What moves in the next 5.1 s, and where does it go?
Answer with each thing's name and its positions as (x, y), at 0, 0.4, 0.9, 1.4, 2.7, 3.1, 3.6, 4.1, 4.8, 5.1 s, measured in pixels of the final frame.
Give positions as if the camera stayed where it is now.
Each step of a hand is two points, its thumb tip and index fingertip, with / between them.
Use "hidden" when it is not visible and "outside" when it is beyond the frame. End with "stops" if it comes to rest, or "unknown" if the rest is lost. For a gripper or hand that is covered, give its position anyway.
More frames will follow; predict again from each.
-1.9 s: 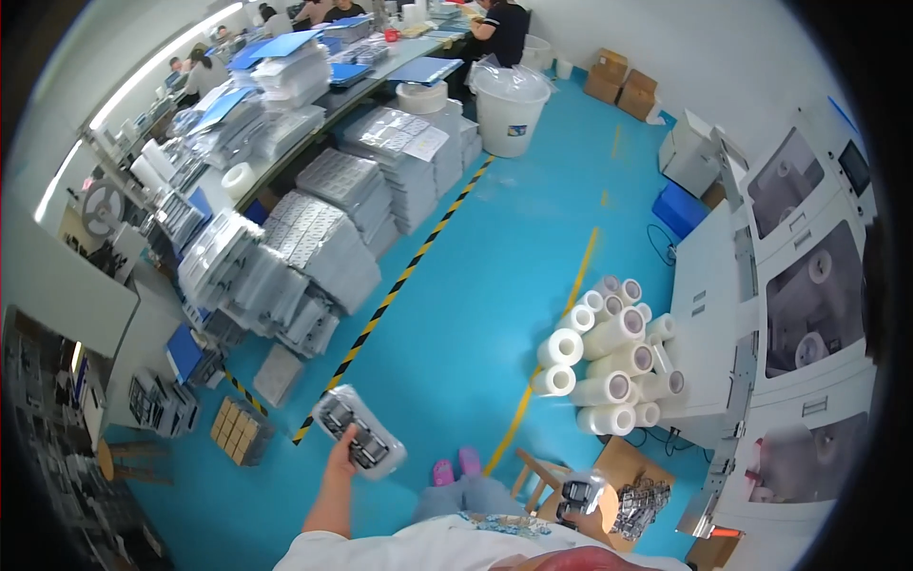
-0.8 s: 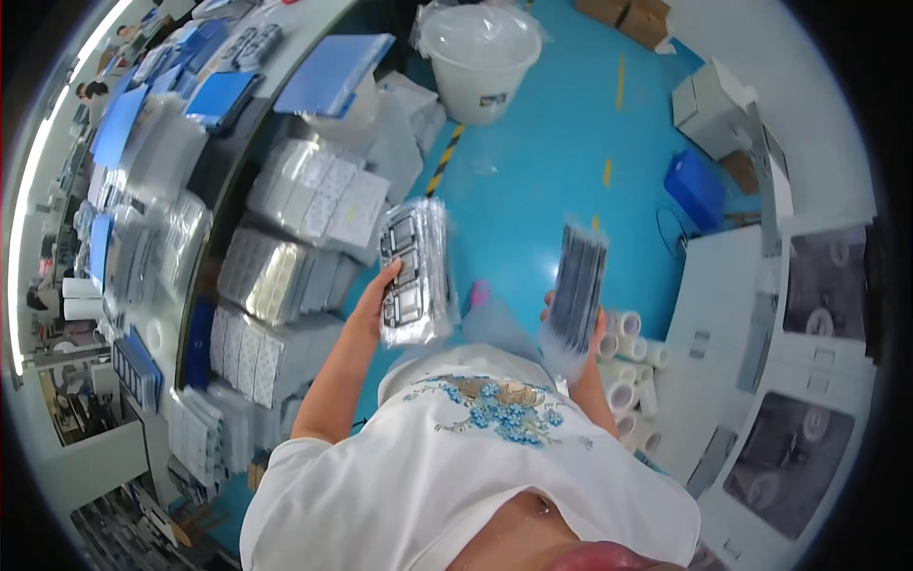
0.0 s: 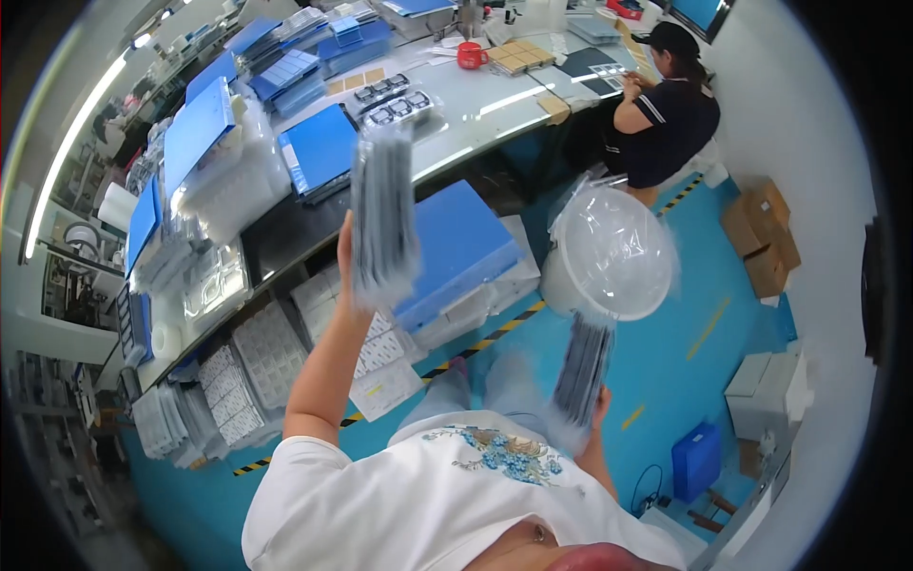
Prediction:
stack of film sheets with black frames: (382, 217) (373, 140) (369, 101) (370, 114) (374, 104) (368, 93) (370, 101) (370, 101) hidden hidden
stack of film sheets with black frames: (582, 374) (584, 303) (606, 287) (492, 112) (404, 84) (398, 72) (398, 78) (398, 78) hidden hidden
left hand: (351, 216)/(392, 205) (358, 130)/(371, 127) (364, 89)/(368, 96) (362, 104)/(362, 110) (375, 92)/(353, 84) (376, 89)/(369, 87) (421, 430)/(419, 432) (447, 425)/(454, 423) (436, 497)/(447, 486) (424, 528)/(430, 519)
right hand: (607, 401)/(585, 386) (606, 304)/(599, 306) (625, 291)/(608, 299) (512, 109)/(495, 116) (399, 91)/(402, 73) (400, 89)/(396, 73) (476, 236)/(457, 215) (455, 413)/(423, 414) (400, 517)/(389, 517) (365, 528)/(363, 527)

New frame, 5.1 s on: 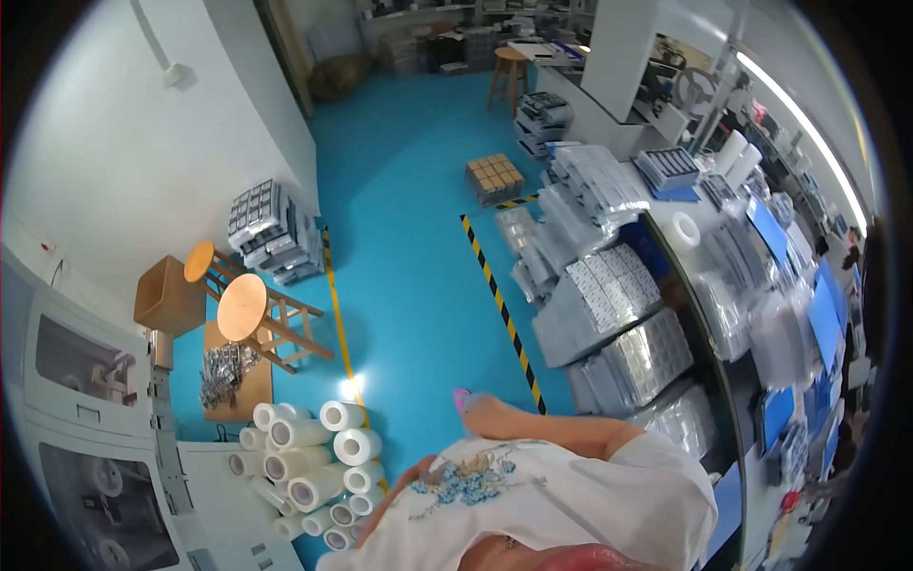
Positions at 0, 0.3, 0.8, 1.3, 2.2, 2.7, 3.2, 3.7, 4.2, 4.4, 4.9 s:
left hand: (443, 469)/(447, 472) (429, 411)/(426, 410) (363, 336)/(370, 342) (314, 272)/(322, 270) (329, 310)/(337, 315) (393, 312)/(402, 315) (318, 278)/(324, 281) (271, 282)/(277, 286) (244, 287)/(249, 291) (235, 292)/(239, 290) (219, 274)/(225, 281)
right hand: (476, 424)/(475, 420) (440, 385)/(439, 380) (344, 297)/(348, 296) (296, 252)/(299, 252) (279, 241)/(282, 240) (262, 253)/(264, 254) (237, 266)/(239, 266) (228, 282)/(230, 287) (215, 311)/(219, 319) (207, 311)/(207, 317) (218, 282)/(220, 298)

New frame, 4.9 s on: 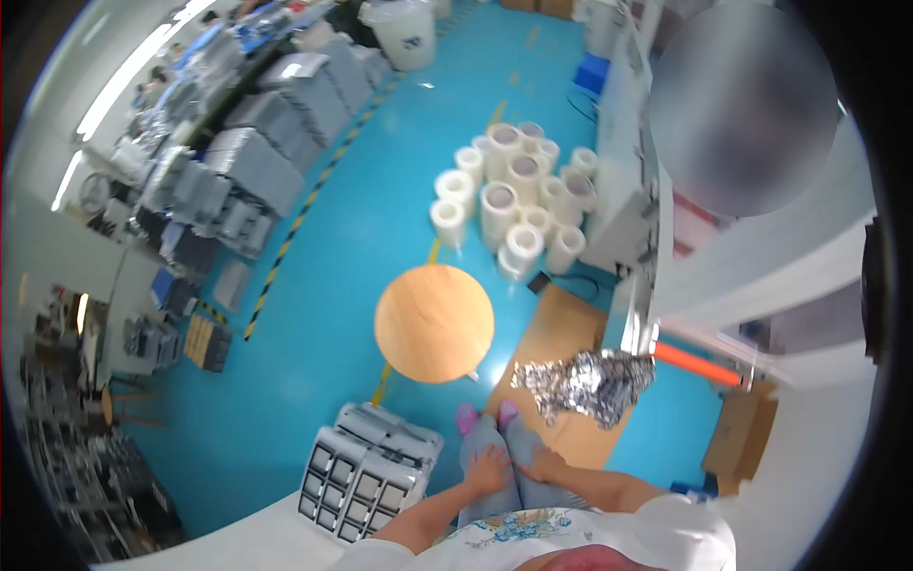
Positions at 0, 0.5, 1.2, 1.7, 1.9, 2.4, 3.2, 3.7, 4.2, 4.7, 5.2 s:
long clear film strip with black frames: (589, 387) (589, 387) (589, 387) (589, 387) (589, 387) (589, 387) (594, 380) (594, 381) (594, 380) (601, 388) (618, 415)
thin metal cutter blade: hidden hidden hidden hidden (714, 390) hidden hidden hidden hidden hidden (676, 389)
left hand: (509, 476)/(506, 462) (497, 426)/(491, 426) (486, 467)/(483, 460) (510, 474)/(511, 463) (512, 471)/(510, 456) (539, 489)/(557, 472) (546, 503)/(564, 489) (552, 504)/(570, 489) (568, 494)/(584, 483) (560, 485)/(580, 476) (560, 479)/(578, 466)
right hand: (519, 467)/(537, 449) (499, 435)/(504, 420) (754, 365)/(753, 363) (755, 346)/(756, 341) (711, 393)/(711, 391) (605, 411)/(604, 413) (608, 373)/(607, 379) (626, 360)/(622, 368) (631, 361)/(629, 367) (655, 370)/(656, 375) (680, 403)/(679, 406)

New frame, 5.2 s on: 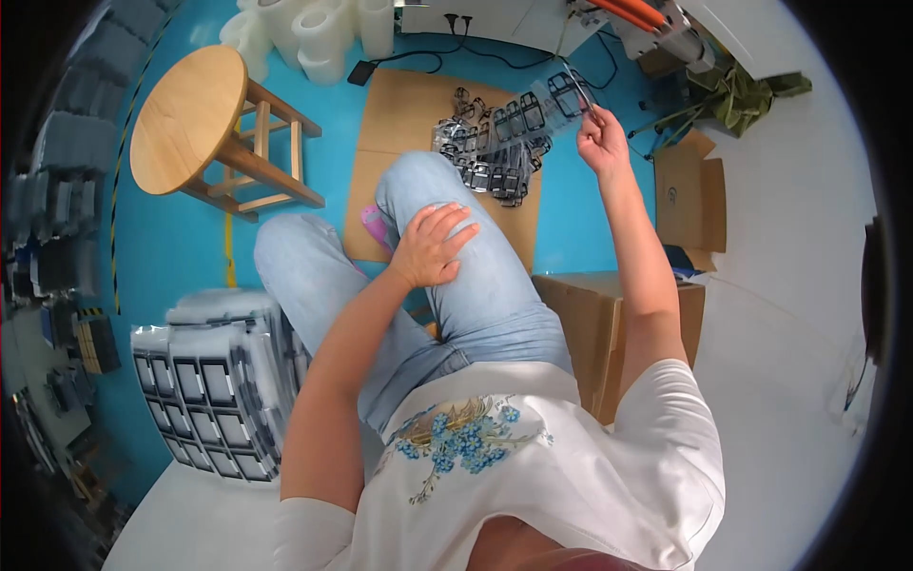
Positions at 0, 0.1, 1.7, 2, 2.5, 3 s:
long clear film strip with black frames: (502, 136) (511, 142) (485, 150) (486, 135) (484, 151) (508, 193)
thin metal cutter blade: (576, 86) (568, 82) hidden hidden hidden (522, 106)
left hand: (458, 261)/(476, 229) (451, 262)/(467, 227) (434, 286)/(438, 255) (436, 271)/(438, 236) (448, 262)/(444, 221) (360, 188)/(402, 172)
right hand: (592, 103)/(593, 107) (577, 93)/(578, 98) (494, 182)/(488, 180) (523, 159)/(516, 161) (536, 119)/(529, 113) (513, 150)/(481, 118)

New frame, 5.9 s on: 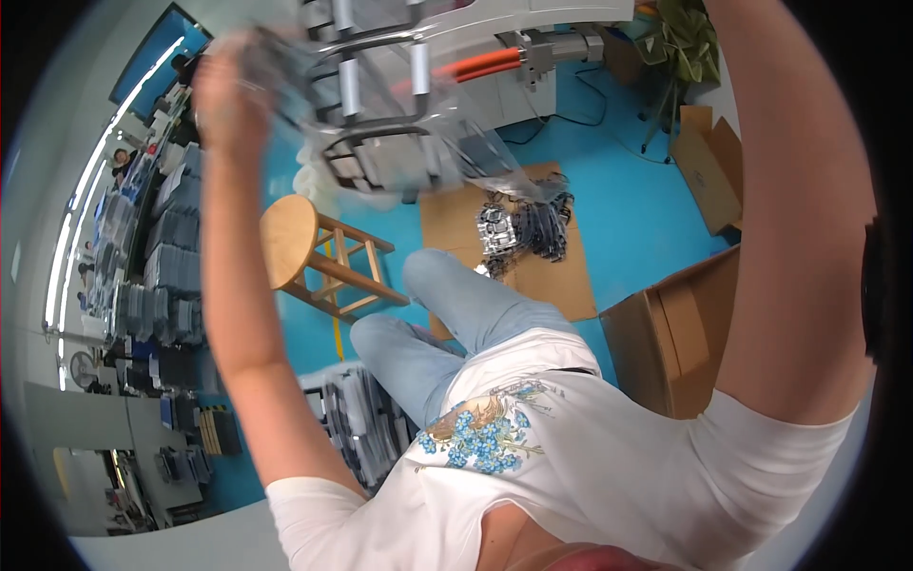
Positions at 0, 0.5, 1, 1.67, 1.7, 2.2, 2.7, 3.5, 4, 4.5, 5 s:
long clear film strip with black frames: (414, 143) (355, 155) (333, 195) (314, 237) (316, 238) (324, 258) (326, 264) (326, 253) (330, 254) (327, 264) (328, 263)
thin metal cutter blade: hidden hidden hidden (249, 173) (254, 178) (285, 208) (306, 251) hidden hidden (306, 244) (325, 226)
left hand: (245, 49)/(259, 39) (93, 99)/(100, 90) (369, 231)/(367, 229) (335, 246)/(338, 245) (333, 249)/(335, 248) (314, 267)/(287, 272) (320, 268)/(299, 262) (328, 266)/(311, 262) (324, 268)/(302, 273) (320, 270)/(297, 263) (321, 272)/(299, 266)

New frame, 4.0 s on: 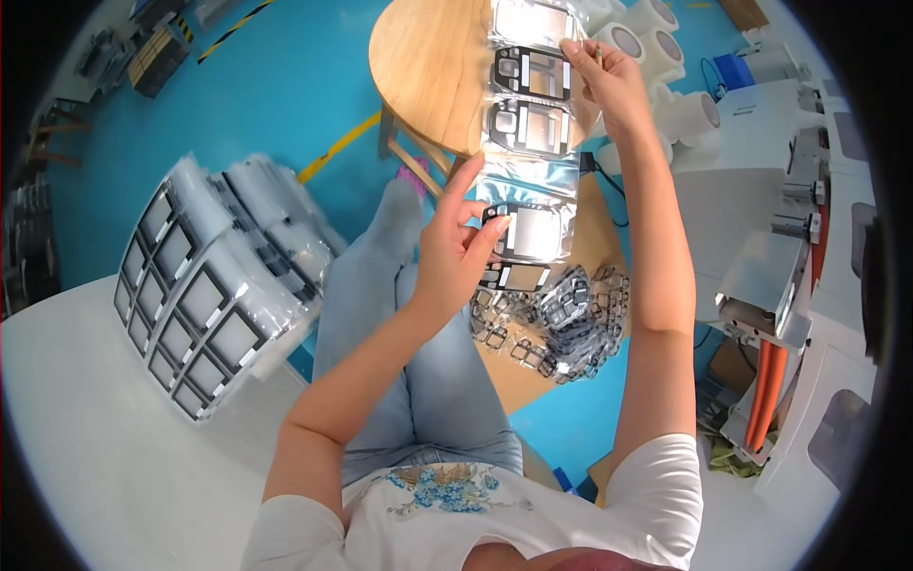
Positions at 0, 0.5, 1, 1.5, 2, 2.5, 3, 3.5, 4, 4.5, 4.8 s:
long clear film strip with black frames: (528, 214) (508, 214) (510, 220) (544, 220) (512, 218) (517, 225) (544, 220) (517, 219) (528, 233) (526, 210) (517, 214)
thin metal cutter blade: hidden (542, 164) (577, 184) (564, 175) (549, 165) (592, 187) (566, 177) (536, 168) (541, 164) (545, 161) (548, 159)
left hand: (500, 220)/(471, 159) (492, 204)/(486, 131) (490, 213)/(481, 136) (517, 225)/(500, 178) (500, 199)/(481, 131) (499, 211)/(486, 133) (514, 214)/(487, 154) (501, 198)/(485, 133) (511, 221)/(497, 147) (506, 193)/(476, 130) (505, 195)/(485, 128)
right hand: (560, 43)/(561, 55) (556, 178)/(549, 161) (585, 200)/(581, 183) (608, 30)/(602, 42) (564, 173)/(558, 159) (588, 207)/(589, 191) (576, 40)/(578, 45) (555, 177)/(548, 162) (584, 235)/(591, 216) (564, 43)/(569, 46) (569, 170)/(561, 156)

